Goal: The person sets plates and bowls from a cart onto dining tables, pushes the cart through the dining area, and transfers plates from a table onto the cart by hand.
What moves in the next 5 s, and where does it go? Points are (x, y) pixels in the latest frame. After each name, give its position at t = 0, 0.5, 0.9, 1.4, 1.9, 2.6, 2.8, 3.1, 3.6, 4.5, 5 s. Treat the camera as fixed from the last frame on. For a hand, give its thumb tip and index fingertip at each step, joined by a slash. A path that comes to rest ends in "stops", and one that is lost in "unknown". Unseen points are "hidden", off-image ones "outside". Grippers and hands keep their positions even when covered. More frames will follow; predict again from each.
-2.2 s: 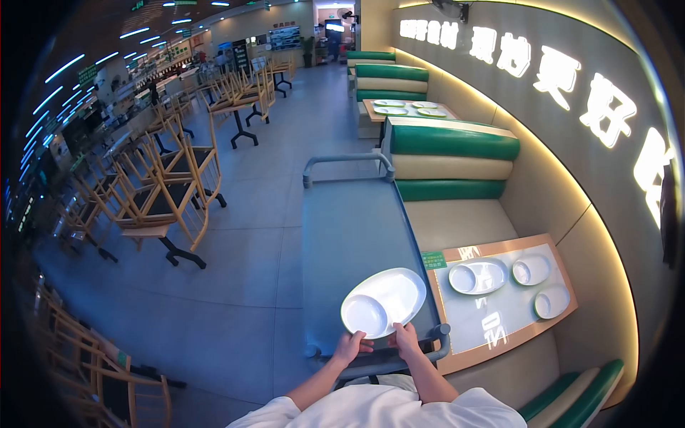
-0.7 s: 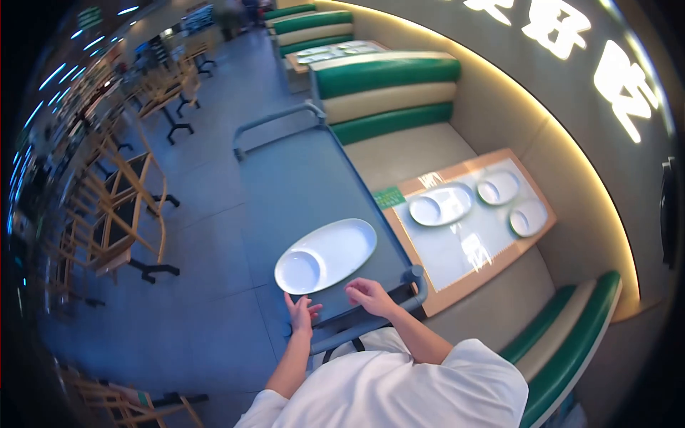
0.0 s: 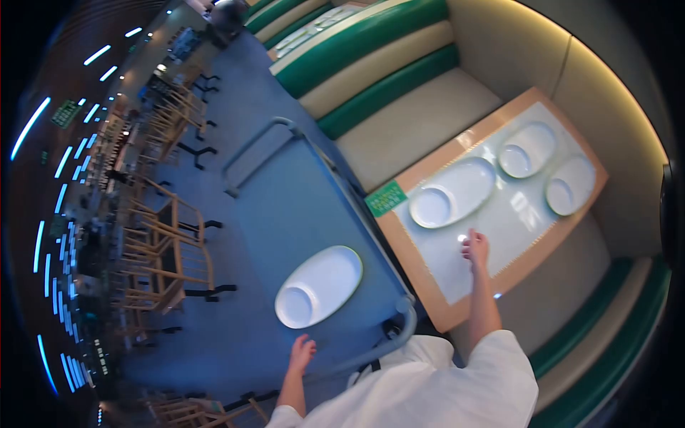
white oval divided plate with green rim: (453, 193) (452, 191) (426, 198) (299, 291) (302, 296) (312, 293) (308, 293) (318, 288) (314, 287) (319, 291) (319, 291)
white oval divided plate with green rim: (570, 184) (570, 184) (570, 184) (570, 184) (570, 184) (570, 184) (570, 184) (570, 184) (570, 184) (568, 195) (488, 230)
left hand: (312, 342)/(306, 334) (325, 356)/(320, 351) (314, 357)/(315, 348) (265, 329)/(268, 321) (274, 327)/(270, 319) (286, 325)/(277, 316) (290, 320)/(279, 313) (282, 322)/(277, 315) (283, 320)/(277, 317) (296, 340)/(282, 332) (351, 313)/(342, 289)
right hand: (470, 228)/(469, 235) (462, 209)/(460, 216) (432, 232)/(430, 236) (317, 312)/(317, 314) (314, 316)/(319, 327) (320, 312)/(333, 331) (309, 329)/(332, 340) (408, 285)/(411, 291) (543, 242)/(538, 248) (552, 216)/(548, 214) (444, 275)/(435, 269)

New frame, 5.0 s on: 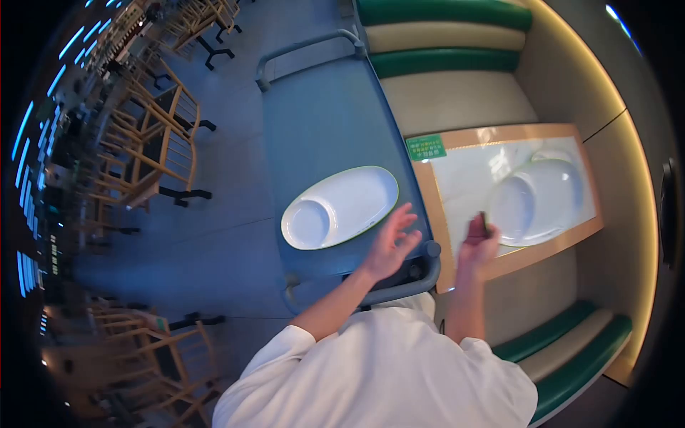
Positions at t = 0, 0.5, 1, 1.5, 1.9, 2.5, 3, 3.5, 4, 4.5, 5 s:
white oval divided plate with green rim: (535, 202) (293, 200) (298, 209) (329, 209) (335, 208) (338, 203) (339, 203) (339, 203) (339, 203) hidden hidden
white oval divided plate with green rim: (551, 160) (551, 160) (551, 160) (551, 160) (551, 160) (551, 160) (551, 160) (527, 185) (458, 194) (321, 223) (325, 209)
left hand: (413, 232)/(404, 205) (263, 245)/(264, 226) (258, 234)/(265, 227) (278, 220)/(286, 214) (283, 223)/(290, 216) (283, 215)/(280, 205) (276, 268)/(270, 262) (291, 277)/(281, 273) (342, 244)/(346, 215) (267, 250)/(294, 238) (261, 230)/(267, 225)
right hand: (492, 226)/(486, 218) (299, 293)/(302, 280) (374, 274)/(386, 268) (381, 276)/(388, 273) (380, 277)/(386, 276) (419, 267)/(416, 259) (524, 176)/(533, 175) (498, 192)/(499, 195) (406, 242)/(411, 249) (334, 258)/(350, 248) (382, 208)/(384, 196)

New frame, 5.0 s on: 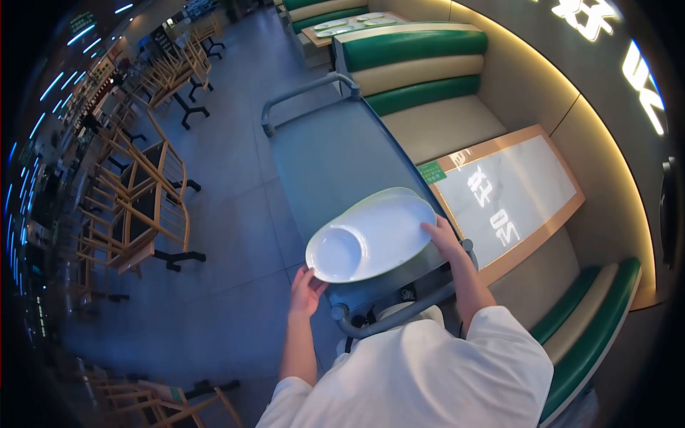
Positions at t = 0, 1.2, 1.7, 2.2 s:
gray-blue service cart: (348, 187) (348, 187) (350, 186) (332, 158)
left hand: (310, 268)/(313, 264) (341, 296)/(329, 286) (363, 312)/(359, 308) (359, 257)/(358, 259)
right hand: (423, 225)/(420, 215) (450, 223)/(448, 224) (440, 261)/(442, 266) (410, 216)/(418, 219)

